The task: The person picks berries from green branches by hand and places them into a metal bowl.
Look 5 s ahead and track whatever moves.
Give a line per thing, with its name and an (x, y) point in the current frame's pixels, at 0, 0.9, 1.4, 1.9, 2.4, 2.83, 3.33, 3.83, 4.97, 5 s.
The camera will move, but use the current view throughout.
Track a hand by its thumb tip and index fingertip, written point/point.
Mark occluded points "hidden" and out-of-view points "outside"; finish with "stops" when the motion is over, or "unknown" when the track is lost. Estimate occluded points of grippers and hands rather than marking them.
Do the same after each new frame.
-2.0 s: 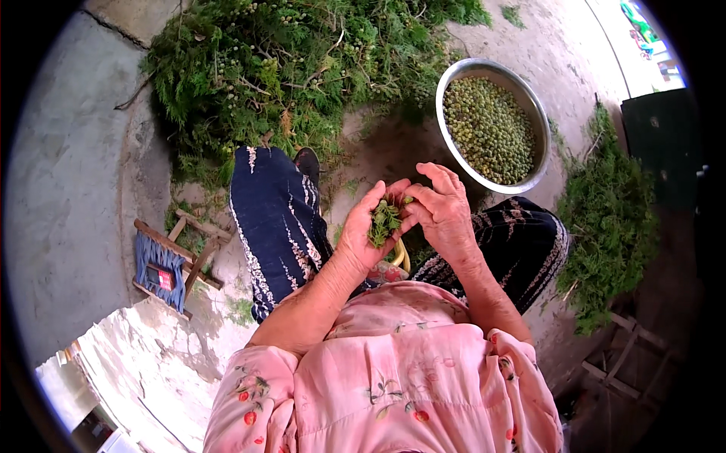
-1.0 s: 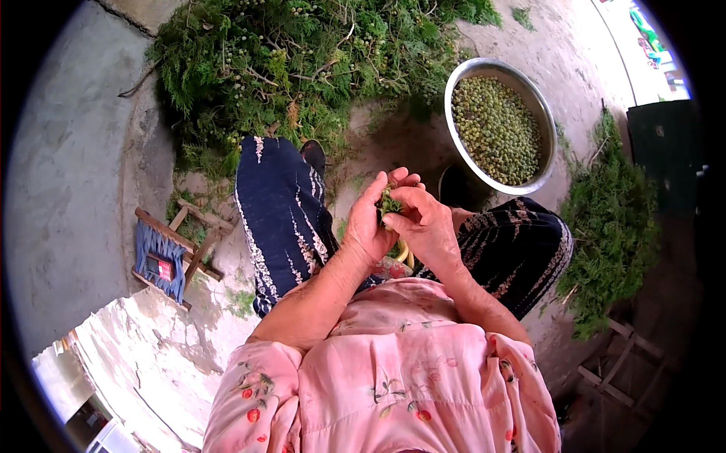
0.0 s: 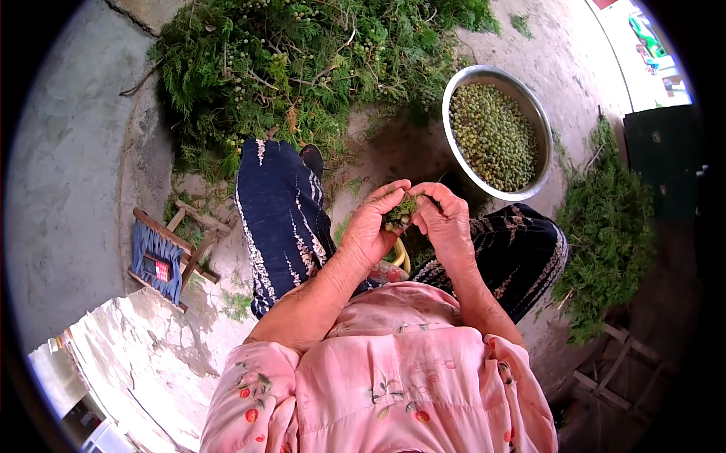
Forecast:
handful of green sprigs with berries: (399, 212) (394, 210) (395, 211) (391, 205) (389, 201) stops
left hand: (397, 189)/(403, 183) (381, 178)/(404, 180) (383, 179)/(408, 181) (373, 177)/(401, 173) (368, 174)/(397, 165) (368, 173)/(397, 166) (369, 170)/(401, 160) (368, 171)/(401, 161) (357, 170)/(397, 164) (358, 170)/(398, 163)
right hand: (419, 198)/(414, 193) (438, 194)/(436, 181) (429, 181)/(427, 174) (433, 196)/(433, 189) (409, 207)/(413, 194) (425, 196)/(420, 185) (429, 198)/(425, 183) (413, 209)/(413, 196) (411, 205)/(407, 196) (407, 207)/(403, 196)

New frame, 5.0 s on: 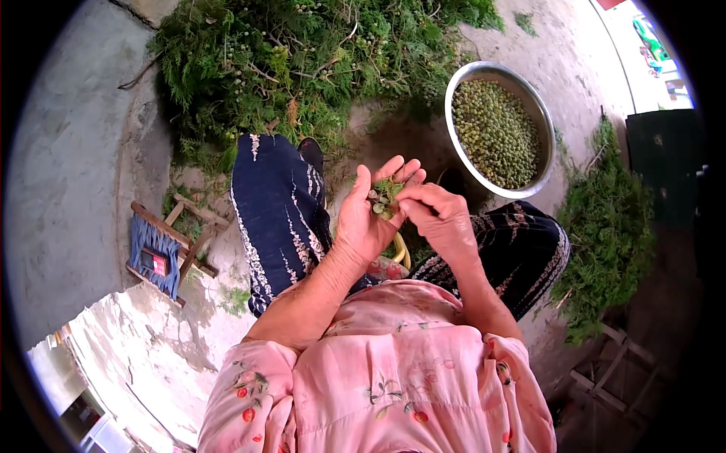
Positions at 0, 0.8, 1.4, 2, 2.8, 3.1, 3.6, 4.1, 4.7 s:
handful of green sprigs with berries: (385, 197) (389, 192) (388, 195) (392, 204) (385, 188) (400, 195) (394, 203) (392, 205) (383, 189)
left hand: (359, 164)/(400, 158) (364, 164)/(406, 158) (370, 165)/(404, 162) (391, 181)/(396, 180) (361, 162)/(397, 156) (386, 177)/(398, 174) (393, 183)/(395, 182) (391, 184)/(393, 184) (359, 164)/(398, 158)
right hand: (409, 203)/(405, 192) (417, 198)/(416, 183) (437, 184)/(422, 181) (452, 173)/(434, 178) (405, 207)/(399, 198) (429, 189)/(417, 185) (432, 182)/(420, 183) (429, 187)/(416, 187) (390, 212)/(391, 197)

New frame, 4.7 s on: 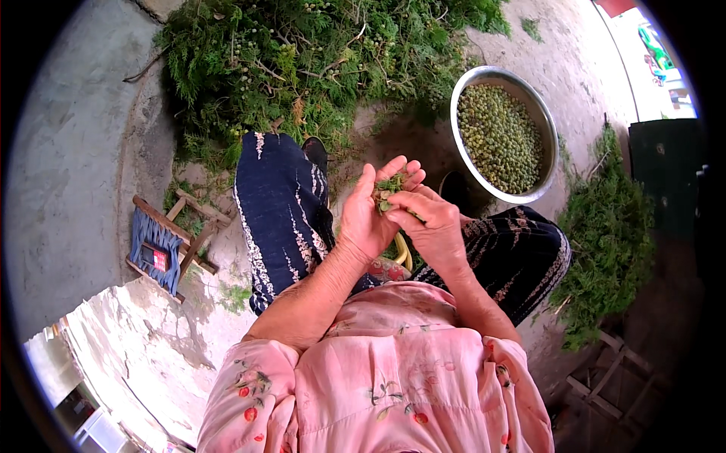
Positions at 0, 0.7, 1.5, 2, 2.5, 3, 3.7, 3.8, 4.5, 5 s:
handful of green sprigs with berries: (388, 190) (392, 191) (392, 198) (393, 189) (393, 189) (393, 188) (398, 188) (395, 187) (357, 178) hidden
left hand: (365, 164)/(404, 160) (368, 166)/(406, 163) (381, 167)/(416, 165) (376, 165)/(410, 160) (373, 165)/(407, 159) (375, 165)/(408, 157) (380, 165)/(413, 161) (378, 166)/(412, 161) (337, 156)/(367, 149) (374, 206)/(363, 185)
right hand: (395, 214)/(396, 199) (442, 193)/(440, 184) (411, 196)/(408, 182) (401, 206)/(400, 191) (448, 180)/(433, 182) (561, 156)/(549, 152) (402, 203)/(407, 189) (404, 201)/(408, 189) (521, 156)/(504, 144) (477, 157)/(471, 156)

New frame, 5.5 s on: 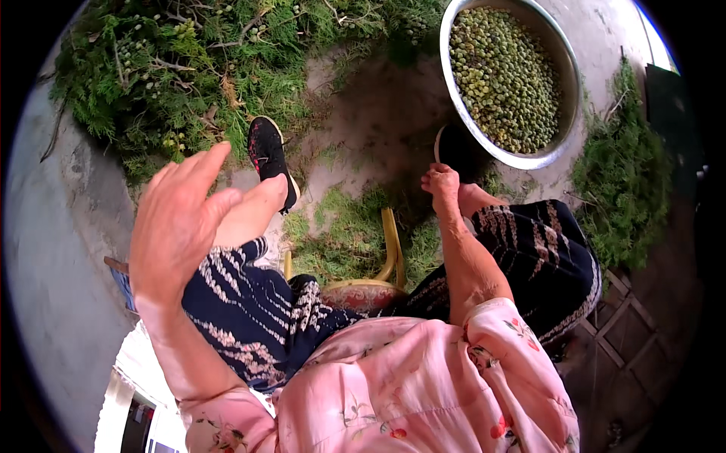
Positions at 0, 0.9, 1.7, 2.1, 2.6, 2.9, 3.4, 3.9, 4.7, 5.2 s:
green cypress branch with a brown tuft: (233, 99) (233, 99) (233, 99) (233, 99) (233, 99) (233, 99) (233, 99) (233, 99) (233, 99) (231, 113)
left hand: (228, 192)/(220, 141) (272, 232)/(260, 158) (272, 255)/(276, 179) (279, 253)/(284, 191) (258, 259)/(271, 198) (267, 281)/(272, 216) (263, 277)/(267, 216) (250, 277)/(257, 208) (255, 295)/(263, 228) (240, 262)/(245, 203)
right hand: (430, 168)/(430, 163) (358, 143)/(357, 126) (330, 162)/(330, 151) (396, 86)/(394, 81) (298, 101)/(291, 93) (301, 122)/(283, 113) (259, 114)/(245, 109) (265, 107)/(257, 104) (250, 56)/(263, 64) (242, 68)/(242, 65)

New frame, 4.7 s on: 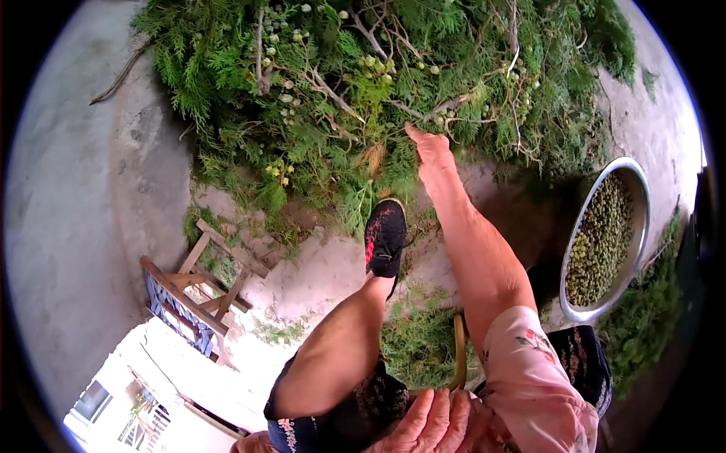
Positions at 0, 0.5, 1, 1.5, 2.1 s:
green cypress branch with a brown tuft: (368, 170) (353, 166) (338, 169) (333, 163) (342, 164)
left hand: (456, 450)/(478, 409) (454, 432)/(475, 393) (440, 416)/(460, 383) (434, 412)/(453, 383) (346, 157)/(351, 143)
right hand: (409, 121)/(411, 132) (382, 120)/(381, 115) (345, 136)/(348, 137) (382, 160)/(394, 152) (366, 153)/(364, 149)

